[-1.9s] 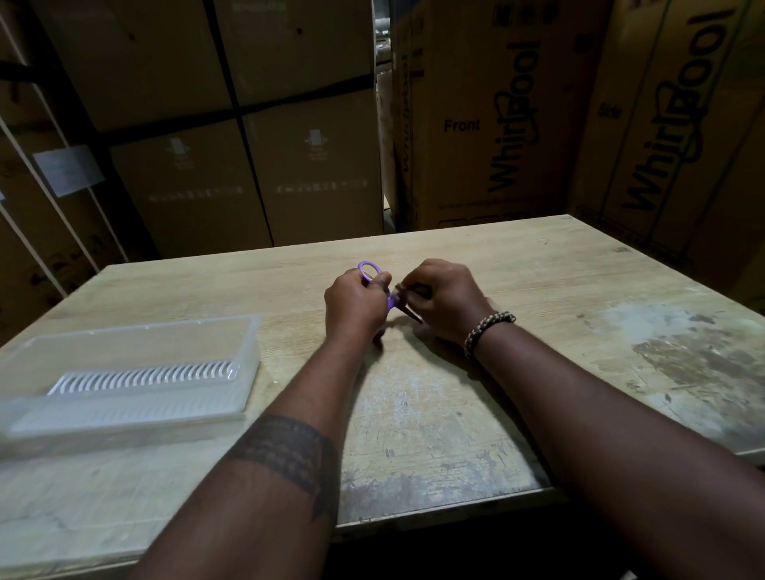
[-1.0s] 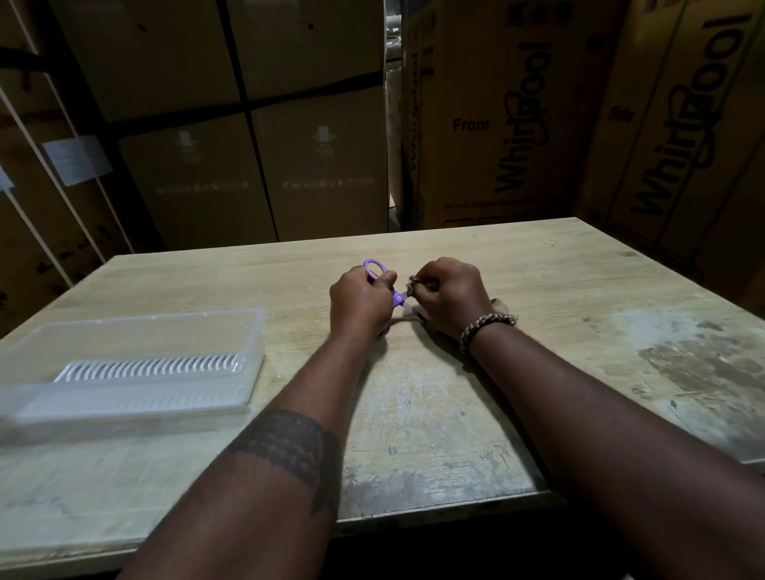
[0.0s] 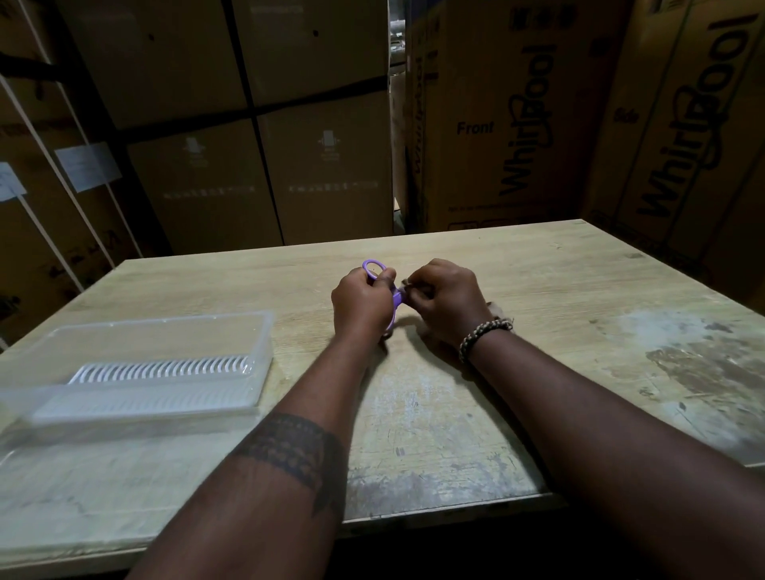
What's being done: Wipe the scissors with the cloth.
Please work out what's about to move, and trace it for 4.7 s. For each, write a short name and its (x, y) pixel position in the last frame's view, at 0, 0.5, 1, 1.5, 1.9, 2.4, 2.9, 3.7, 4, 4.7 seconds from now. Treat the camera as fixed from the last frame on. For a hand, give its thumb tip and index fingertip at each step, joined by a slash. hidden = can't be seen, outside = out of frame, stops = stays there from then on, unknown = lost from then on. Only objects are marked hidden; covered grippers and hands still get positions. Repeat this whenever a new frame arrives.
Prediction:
purple-handled scissors: (398, 295) (399, 295) (396, 295) (397, 294) (393, 293) (395, 291) (385, 285) (388, 287) stops
brownish cloth rag: (421, 292) (429, 284) (417, 291) (433, 277) (413, 288) (442, 262) (422, 268) (408, 286) (414, 294) (423, 292)
left hand: (387, 269)/(384, 293) (385, 265)/(383, 291) (385, 266)/(382, 290) (383, 267)/(382, 291) (382, 262)/(379, 288) (379, 263)/(379, 285) (367, 260)/(373, 282) (372, 260)/(374, 284) stops
right hand: (413, 289)/(411, 285) (424, 278)/(421, 275) (412, 287)/(413, 284) (428, 271)/(429, 273) (406, 289)/(405, 285) (442, 259)/(439, 266) (422, 269)/(425, 271) (393, 289)/(406, 304) (406, 295)/(411, 302) (419, 289)/(422, 299)

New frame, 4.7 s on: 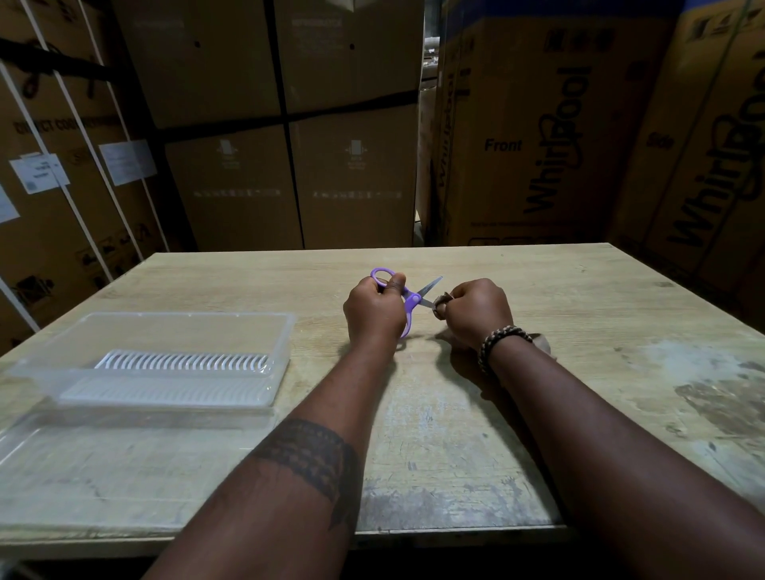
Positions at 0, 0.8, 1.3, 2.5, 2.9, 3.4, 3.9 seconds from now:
purple-handled scissors: (414, 299) (414, 312) (422, 312) (423, 310) (422, 317) stops
brownish cloth rag: (443, 306) (424, 300) (436, 300) (436, 288) (434, 305) (469, 281) (437, 304)
left hand: (397, 271)/(394, 295) (410, 277)/(406, 300) (416, 279)/(412, 303) (411, 278)/(409, 303) (417, 283)/(409, 307) (416, 283)/(414, 304) (419, 287)/(410, 310)
right hand: (439, 303)/(442, 312) (419, 297)/(417, 301) (439, 297)/(433, 303) (441, 295)/(432, 299) (432, 300)/(432, 309) (477, 287)/(465, 291) (444, 308)/(437, 315)

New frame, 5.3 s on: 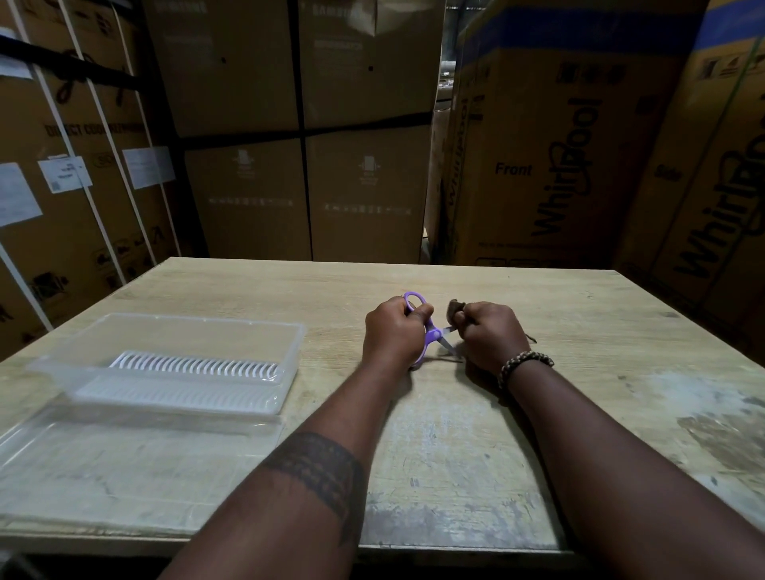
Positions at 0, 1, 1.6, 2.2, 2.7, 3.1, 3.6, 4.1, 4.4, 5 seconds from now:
brownish cloth rag: (457, 313) (438, 322) (442, 318) (464, 298) (433, 320) (474, 310) (456, 301) (446, 309) (472, 296) (450, 310)
right hand: (459, 315)/(458, 332) (435, 321)/(442, 339) (467, 326)/(449, 323) (463, 302)/(460, 301) (430, 320)/(430, 329) (475, 311)/(469, 320) (455, 308)/(449, 318) (451, 315)/(446, 325) (471, 299)/(461, 314) (455, 308)/(451, 326)

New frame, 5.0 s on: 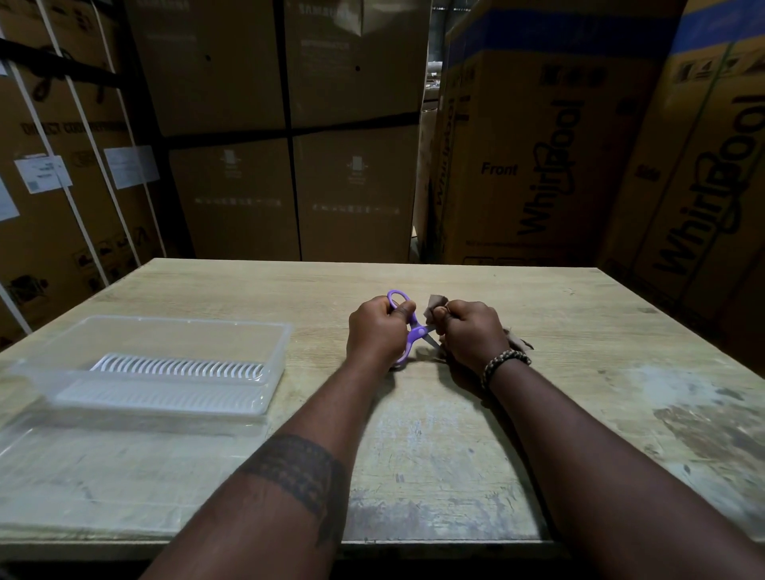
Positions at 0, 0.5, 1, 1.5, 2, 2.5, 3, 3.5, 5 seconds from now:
purple-handled scissors: (418, 332) (396, 312) (399, 315) (402, 318) (399, 314) (402, 316) (397, 314) (399, 315) (404, 321)
brownish cloth rag: (436, 309) (453, 293) (418, 310) (419, 315) (443, 327) (449, 316) (491, 336) (507, 341) (502, 345)
left hand: (407, 300)/(408, 321) (375, 286)/(384, 306) (382, 286)/(387, 308) (389, 290)/(387, 314) (381, 288)/(386, 308) (384, 287)/(388, 308) (379, 286)/(383, 309) (379, 288)/(383, 310) (387, 291)/(393, 312)
right hand: (440, 306)/(437, 324) (455, 289)/(443, 305) (410, 305)/(415, 331) (424, 331)/(411, 341) (453, 329)/(432, 324) (430, 302)/(435, 305) (422, 320)/(419, 329) (428, 327)/(429, 332) (431, 335)/(427, 339)

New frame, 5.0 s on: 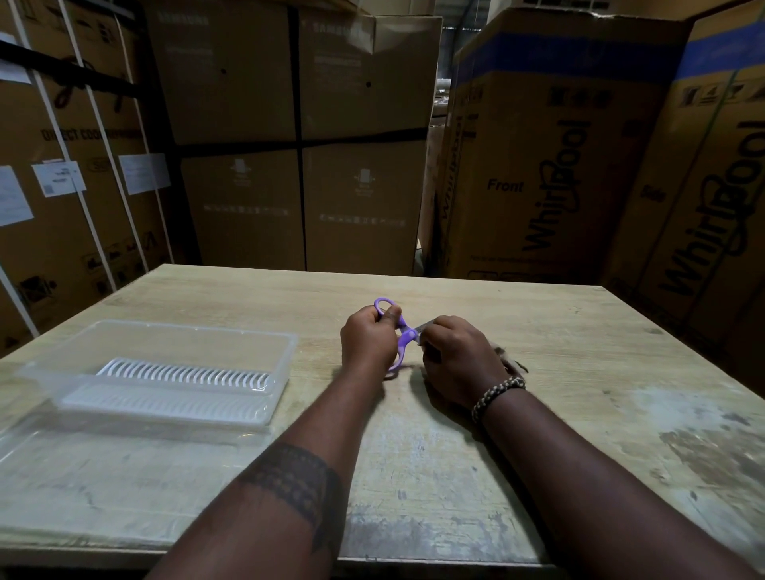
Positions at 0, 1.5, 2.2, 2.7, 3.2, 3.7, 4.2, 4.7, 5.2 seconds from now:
brownish cloth rag: (507, 362) (514, 359) (513, 356) (510, 355) (510, 353) (503, 349) (438, 347) (510, 356) (508, 363)
right hand: (435, 350)/(431, 354) (447, 359)/(441, 362) (448, 360)/(443, 362) (443, 357)/(436, 360) (439, 348)/(435, 361) (440, 353)/(432, 361) (451, 343)/(441, 353) (436, 362)/(424, 352) (435, 347)/(422, 344)

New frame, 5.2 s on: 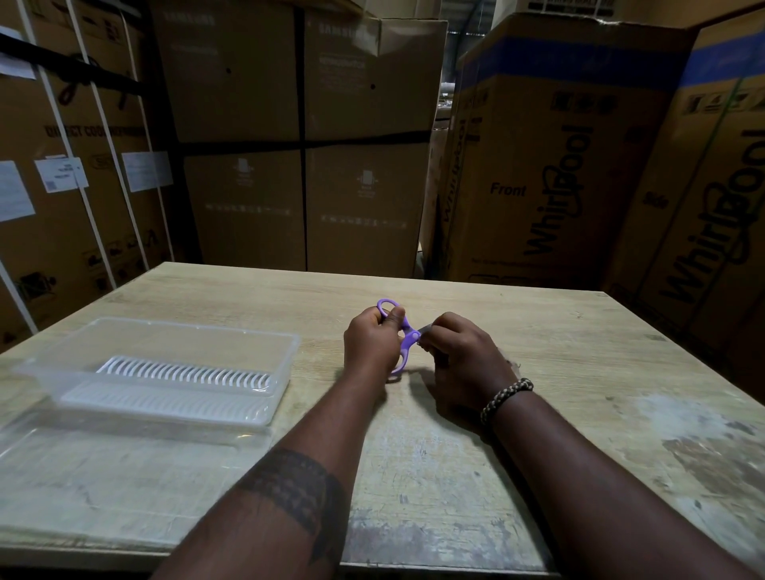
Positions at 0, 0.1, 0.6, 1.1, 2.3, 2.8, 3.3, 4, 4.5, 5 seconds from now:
purple-handled scissors: (412, 336) (413, 336) (411, 337) (415, 338) (414, 343) (413, 339) (408, 333) (417, 344) (400, 322) (426, 330)
brownish cloth rag: (512, 367) (512, 367) (514, 359) (512, 356) (514, 354) (508, 351) (522, 355) (511, 352) (522, 358) (452, 375)
left hand: (398, 306)/(404, 324) (397, 306)/(404, 325) (396, 305)/(405, 325) (399, 307)/(407, 327) (402, 309)/(408, 330) (399, 307)/(406, 330) (392, 303)/(400, 324) (404, 308)/(410, 330) (375, 300)/(389, 316) (414, 312)/(422, 330)
right hand: (438, 350)/(425, 347) (440, 354)/(425, 348) (451, 360)/(436, 356) (449, 353)/(434, 355) (435, 347)/(431, 354) (444, 350)/(432, 356) (456, 354)/(447, 358) (443, 355)/(433, 361) (439, 347)/(442, 346) (440, 344)/(436, 319)

